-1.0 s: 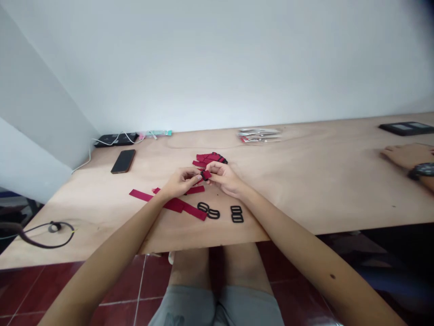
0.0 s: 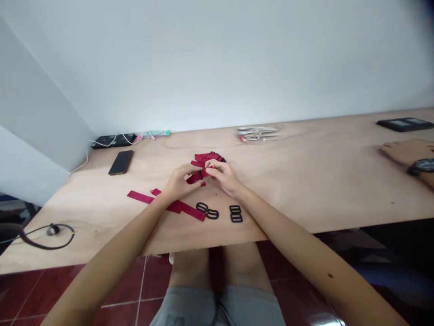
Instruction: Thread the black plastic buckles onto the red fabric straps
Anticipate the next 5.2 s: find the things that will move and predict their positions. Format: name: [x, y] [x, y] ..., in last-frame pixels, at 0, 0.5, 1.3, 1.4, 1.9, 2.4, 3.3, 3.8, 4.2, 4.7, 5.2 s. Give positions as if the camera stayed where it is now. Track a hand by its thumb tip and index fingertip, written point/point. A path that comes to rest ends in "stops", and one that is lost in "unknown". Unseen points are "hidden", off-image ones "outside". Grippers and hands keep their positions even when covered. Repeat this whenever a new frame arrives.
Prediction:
red fabric strap: [197, 177] [207, 168] [201, 175] [201, 176] [202, 176] [201, 177] [192, 179] [201, 171] [205, 170] [197, 171] [196, 176]
left hand: [203, 180]/[204, 171] [200, 174]/[198, 164] [201, 184]/[201, 172] [201, 184]/[201, 171] [205, 183]/[203, 171] [205, 183]/[204, 171] [205, 180]/[203, 173] [202, 178]/[200, 168] [201, 174]/[199, 161] [203, 177]/[199, 166] [204, 180]/[202, 170]
right hand: [205, 169]/[208, 174] [225, 151]/[226, 160] [204, 173]/[203, 170] [203, 174]/[202, 170] [203, 176]/[202, 168] [203, 176]/[202, 167] [198, 184]/[206, 175] [215, 160]/[220, 164] [210, 163]/[210, 163] [203, 171]/[205, 168] [202, 174]/[203, 173]

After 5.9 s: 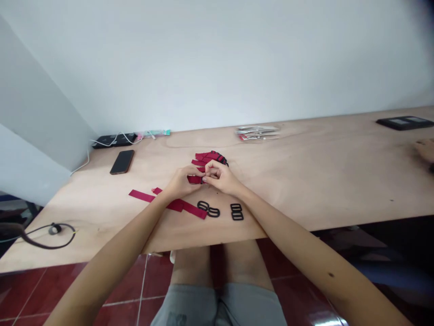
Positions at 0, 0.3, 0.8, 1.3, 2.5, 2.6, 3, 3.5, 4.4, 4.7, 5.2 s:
red fabric strap: [195, 179] [193, 175] [200, 170] [201, 168] [209, 180] stops
red fabric strap: [153, 199] [153, 199] [153, 199] [153, 199] [158, 202] [152, 200] [179, 181] [184, 181] [196, 170] [196, 173] [198, 173]
black oval buckle: [203, 178] [203, 175] [204, 171] [218, 168] hidden hidden [213, 183] stops
black rectangular slider buckle: [236, 207] [236, 207] [236, 207] [236, 207] [236, 207] [236, 207] [236, 207] [229, 201] [205, 168] stops
left hand: [204, 183]/[205, 177] [203, 180]/[204, 171] [202, 171]/[198, 173] [193, 163]/[192, 169] [173, 205]/[174, 204] [173, 199]/[173, 200] [202, 175]/[207, 173] [206, 174]/[210, 173] [203, 169]/[204, 168] [203, 170]/[204, 170] [206, 175]/[205, 165]
right hand: [202, 179]/[208, 173] [203, 174]/[204, 168] [205, 169]/[202, 166] [207, 173]/[208, 167] [205, 212]/[199, 204] [204, 209]/[199, 203] [231, 210]/[224, 201] [230, 204]/[229, 201] [206, 167]/[208, 166] [205, 167]/[204, 168] [204, 167]/[207, 171]

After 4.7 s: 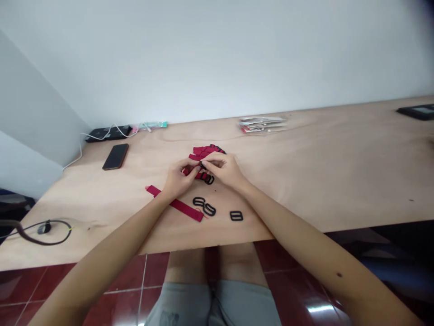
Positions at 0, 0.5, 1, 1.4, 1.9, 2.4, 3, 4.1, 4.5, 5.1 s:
red fabric strap: [191, 170] [194, 170] [204, 164] [201, 165] [198, 165] [196, 165] [196, 171] [196, 171] [185, 184] [190, 175]
black rectangular slider buckle: [201, 164] [202, 165] [195, 167] [194, 167] [199, 165] [197, 163] [200, 166] [193, 169] hidden hidden
left hand: [200, 167]/[201, 166] [203, 172]/[202, 161] [198, 173]/[201, 164] [198, 173]/[202, 165] [200, 173]/[201, 160] [197, 171]/[199, 159] [202, 173]/[202, 165] [199, 176]/[197, 167] [189, 191]/[194, 184] [189, 170]/[191, 170]
right hand: [202, 163]/[201, 164] [201, 164]/[204, 167] [216, 151]/[219, 159] [209, 157]/[209, 151] [204, 163]/[204, 160] [205, 162]/[203, 157] [204, 170]/[206, 162] [204, 175]/[206, 178] [196, 183]/[207, 189] [199, 206]/[198, 198]

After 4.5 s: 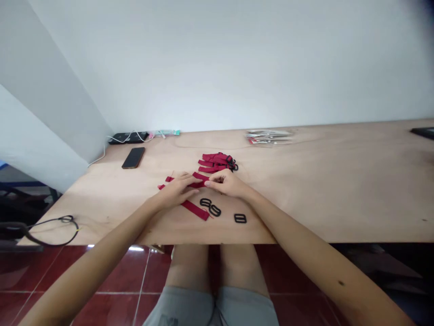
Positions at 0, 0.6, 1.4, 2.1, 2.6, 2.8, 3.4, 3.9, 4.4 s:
red fabric strap: [194, 184] [199, 177] [199, 174] [199, 176] [199, 175] [202, 174] [202, 174] [202, 176] [205, 173]
black oval buckle: [205, 202] [204, 200] [205, 192] [207, 171] [206, 173] [208, 174] [207, 174] [204, 175] [203, 177]
left hand: [197, 191]/[202, 186] [198, 173]/[200, 173] [197, 173]/[199, 175] [203, 176]/[205, 177] [204, 177]/[204, 178] [205, 176]/[202, 174] [202, 178]/[200, 178] [203, 181]/[197, 180] [203, 176]/[201, 175]
right hand: [204, 184]/[214, 191] [205, 205]/[204, 199] [206, 194]/[204, 192] [208, 173]/[207, 170] [208, 175]/[209, 173] [207, 172]/[207, 174] [206, 171]/[207, 171] [203, 174]/[208, 175] [207, 173]/[212, 176]

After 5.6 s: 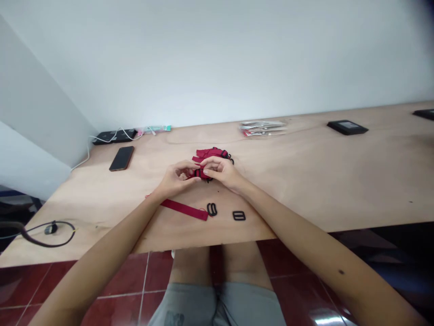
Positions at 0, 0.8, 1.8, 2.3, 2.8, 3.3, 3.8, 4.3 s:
black oval buckle: [196, 173] [198, 173] [200, 174] [199, 174] [201, 174] [204, 174] [211, 183] [214, 170]
left hand: [201, 179]/[200, 169] [199, 177]/[201, 167] [200, 179]/[202, 168] [199, 178]/[201, 168] [199, 179]/[202, 169] [205, 178]/[206, 168] [209, 185]/[210, 171] [193, 167]/[195, 157]
right hand: [202, 172]/[201, 166] [199, 173]/[205, 173] [202, 173]/[200, 164] [199, 173]/[204, 172] [200, 174]/[202, 167] [204, 170]/[199, 163] [201, 178]/[198, 179] [207, 159]/[208, 159]

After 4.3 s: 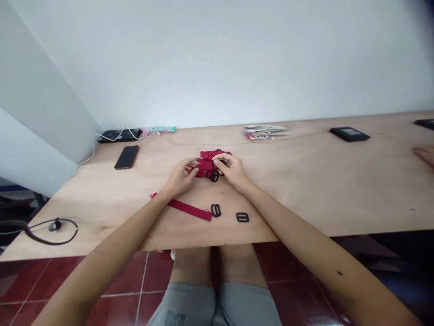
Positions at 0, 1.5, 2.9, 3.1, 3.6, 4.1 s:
red fabric strap: [184, 206] [183, 182] [199, 174] [205, 171] [205, 174] [201, 176]
black rectangular slider buckle: [243, 217] [219, 178] [200, 175] [198, 173] [200, 174] [202, 176]
left hand: [198, 168]/[199, 159] [201, 178]/[201, 179] [204, 180]/[203, 170] stops
right hand: [213, 161]/[212, 161] [220, 178]/[218, 174] [212, 168]/[214, 172] [224, 161]/[222, 164] [211, 172]/[209, 163] [208, 174]/[208, 172]

